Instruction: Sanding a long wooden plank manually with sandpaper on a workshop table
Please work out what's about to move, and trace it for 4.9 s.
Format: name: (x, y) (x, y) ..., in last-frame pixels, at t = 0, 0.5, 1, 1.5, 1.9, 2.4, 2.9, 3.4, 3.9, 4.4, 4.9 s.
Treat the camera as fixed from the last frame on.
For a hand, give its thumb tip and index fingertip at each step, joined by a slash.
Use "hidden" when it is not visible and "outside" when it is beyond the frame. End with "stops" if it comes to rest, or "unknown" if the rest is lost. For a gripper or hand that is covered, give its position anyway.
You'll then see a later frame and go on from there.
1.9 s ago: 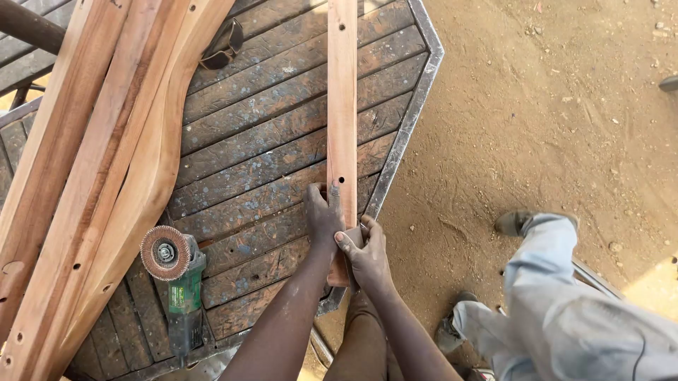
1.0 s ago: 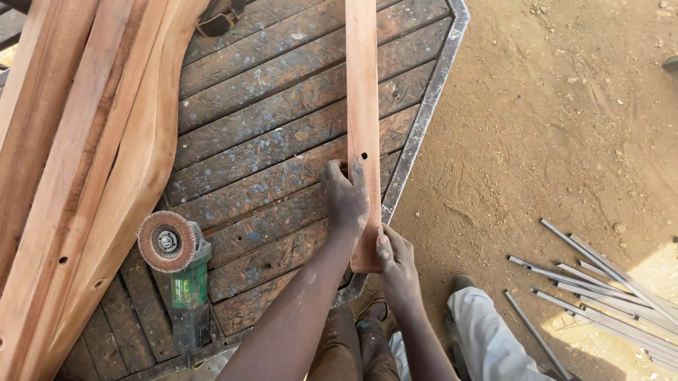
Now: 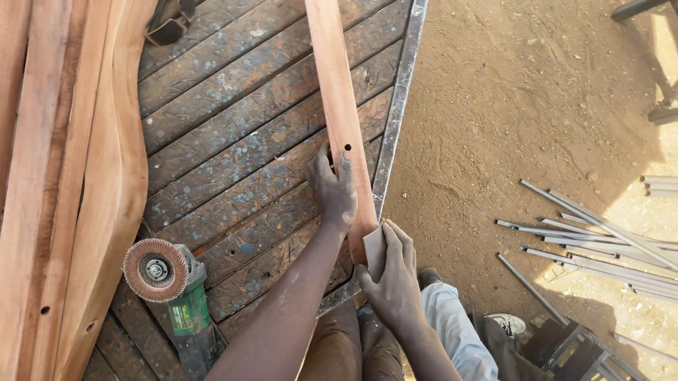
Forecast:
long wooden plank with drilled holes: (337, 95) (329, 70) (321, 74) (321, 87) (328, 103) (331, 105) (324, 83) (328, 87) (332, 88) (328, 87) (325, 86)
folded gray sandpaper: (374, 250) (353, 251) (352, 234) (345, 239) (341, 229) (355, 171) (349, 221) (351, 167) (353, 151) (341, 218) (332, 211)
left hand: (346, 154)/(330, 143) (338, 161)/(317, 152) (316, 167)/(311, 150) (323, 162)/(310, 131) (316, 93)/(306, 82) (320, 96)/(307, 76) stops
right hand: (363, 270)/(385, 224) (351, 292)/(362, 228) (327, 277)/(344, 221) (335, 265)/(335, 230) (318, 252)/(322, 213) (327, 197)/(326, 167) (337, 258)/(328, 219) (350, 197)/(329, 165) (341, 168)/(337, 138) (324, 259)/(311, 220) (322, 248)/(304, 218)

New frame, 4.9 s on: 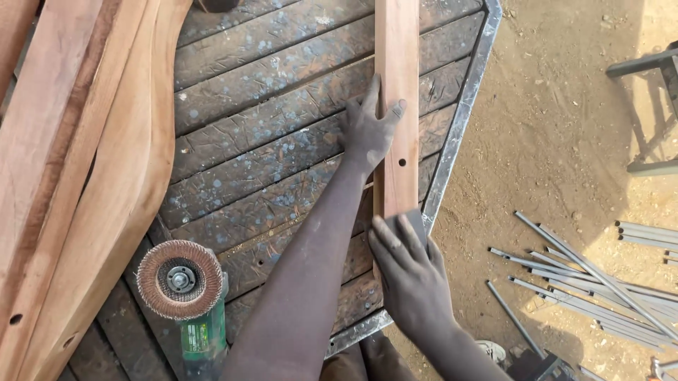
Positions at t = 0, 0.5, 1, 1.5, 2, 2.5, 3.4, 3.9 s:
long wooden plank with drilled holes: (399, 90) (405, 102) (405, 90) (412, 80) (408, 38) (408, 13) outside outside
folded gray sandpaper: (403, 231) (421, 228) (420, 183) (430, 185) (436, 133) (423, 145) (407, 115) (374, 97)
left hand: (402, 101)/(375, 76) (403, 101)/(379, 75) (403, 95)/(378, 71) (389, 170)/(384, 141) (404, 221)/(384, 197) (412, 215)/(386, 198) (427, 220)/(384, 190) (387, 211)/(352, 214)
right hand: (385, 271)/(369, 234) (400, 260)/(392, 222) (382, 205)/(412, 163) (399, 209)/(407, 176) (413, 164)/(398, 129) (396, 192)/(394, 137) (389, 166)/(375, 128) (381, 140)/(356, 118)

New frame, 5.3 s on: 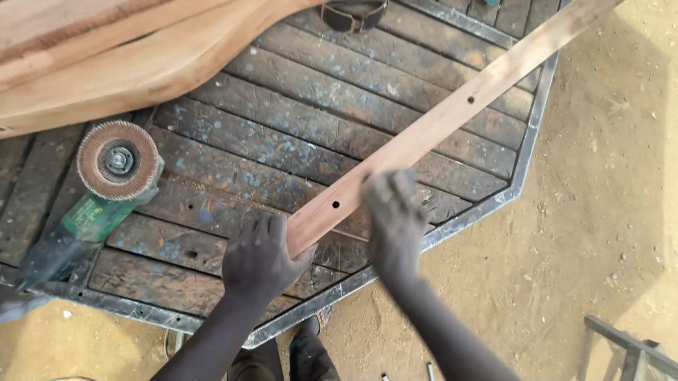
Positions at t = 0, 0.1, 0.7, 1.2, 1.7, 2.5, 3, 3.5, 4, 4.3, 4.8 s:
folded gray sandpaper: (392, 185) (370, 202) (417, 183) (435, 160) (413, 174) (395, 187) (423, 158) (450, 129) (432, 144) (425, 129) (482, 95)
right hand: (390, 200)/(376, 181) (360, 233)/(339, 218) (407, 206)/(392, 174) (425, 186)/(409, 155) (405, 207)/(384, 182) (388, 218)/(365, 197) (417, 181)/(405, 165) (433, 153)/(423, 128) (421, 170)/(413, 151) (423, 155)/(404, 133) (483, 113)/(459, 99)

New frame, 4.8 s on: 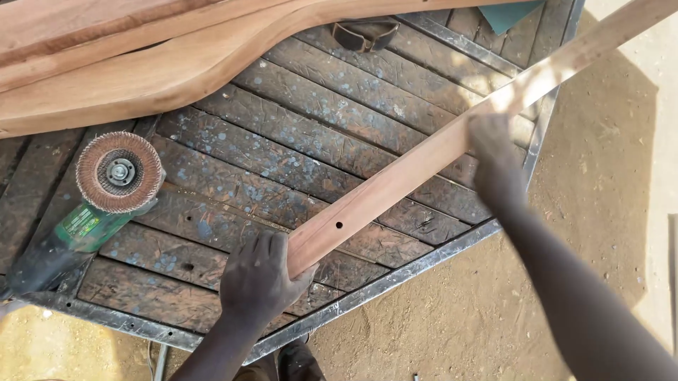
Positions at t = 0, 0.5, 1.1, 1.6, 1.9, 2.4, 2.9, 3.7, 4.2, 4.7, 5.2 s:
long wooden plank with drilled holes: (464, 132) (472, 120) (470, 119) (469, 120) (461, 125) (468, 122) (464, 131) (458, 141) (434, 144) (410, 158) (408, 187)
folded gray sandpaper: (489, 127) (512, 113) (497, 112) (461, 136) (434, 154) (392, 181) (386, 183) (334, 232) (358, 216) (357, 191) (356, 199)
left hand: (312, 269)/(280, 247) (310, 267)/(281, 244) (312, 266)/(277, 248) (310, 266)/(278, 245) (311, 265)/(278, 243) (311, 266)/(275, 241) (309, 268)/(275, 250) (306, 270)/(279, 244) (298, 270)/(273, 247) (237, 263)/(231, 266) (180, 312)/(214, 275)
right hand: (489, 144)/(467, 129) (517, 143)/(491, 106) (492, 145)/(482, 98) (490, 137)/(484, 106) (475, 156)/(473, 114) (412, 224)/(365, 199) (405, 206)/(369, 196) (314, 264)/(300, 239) (351, 247)/(335, 199) (330, 231)/(341, 214) (346, 193)/(346, 170)

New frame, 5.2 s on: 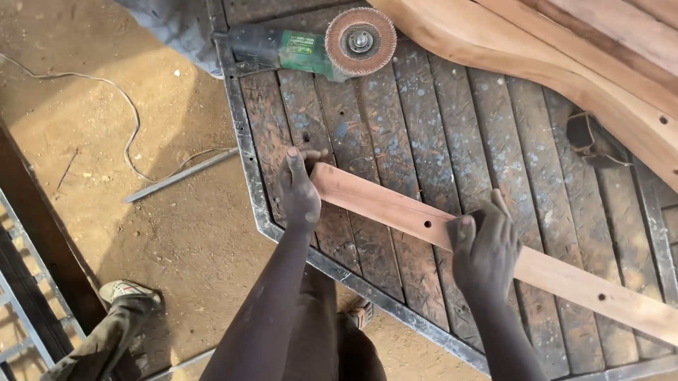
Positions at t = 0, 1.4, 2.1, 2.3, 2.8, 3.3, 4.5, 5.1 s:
long wooden plank with drilled holes: (524, 265) (427, 220) (440, 224) (441, 224) (440, 222) (415, 217) (439, 224) (437, 221)
folded gray sandpaper: (464, 229) (495, 240) (516, 228) (505, 222) (517, 225) (407, 186) (507, 184) (468, 224)
left hand: (290, 152)/(324, 159) (323, 189)/(323, 171) (327, 186)/(320, 174) stops
right hand: (467, 217)/(480, 204) (487, 198)/(491, 178) (509, 229)/(525, 176) (513, 229)/(512, 195) (503, 241)/(518, 190) (389, 195)/(405, 157) (495, 208)/(470, 198) (489, 214)/(502, 205)

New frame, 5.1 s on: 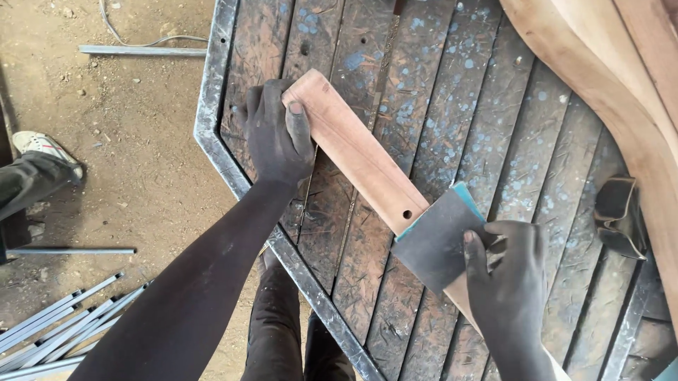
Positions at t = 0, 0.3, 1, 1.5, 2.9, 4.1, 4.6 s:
long wooden plank with drilled holes: (408, 217) (403, 211) (406, 217) (386, 202) (385, 200) (373, 206) (377, 202)
folded gray sandpaper: (440, 238) (426, 254) (461, 239) (392, 150) (416, 209) (358, 126) (356, 115)
right hand: (470, 238)/(489, 234) (441, 281)/(400, 232) (442, 240)/(482, 211) (370, 141)/(408, 87) (399, 194)/(415, 160) (330, 107)/(354, 84) (329, 100)/(350, 76)

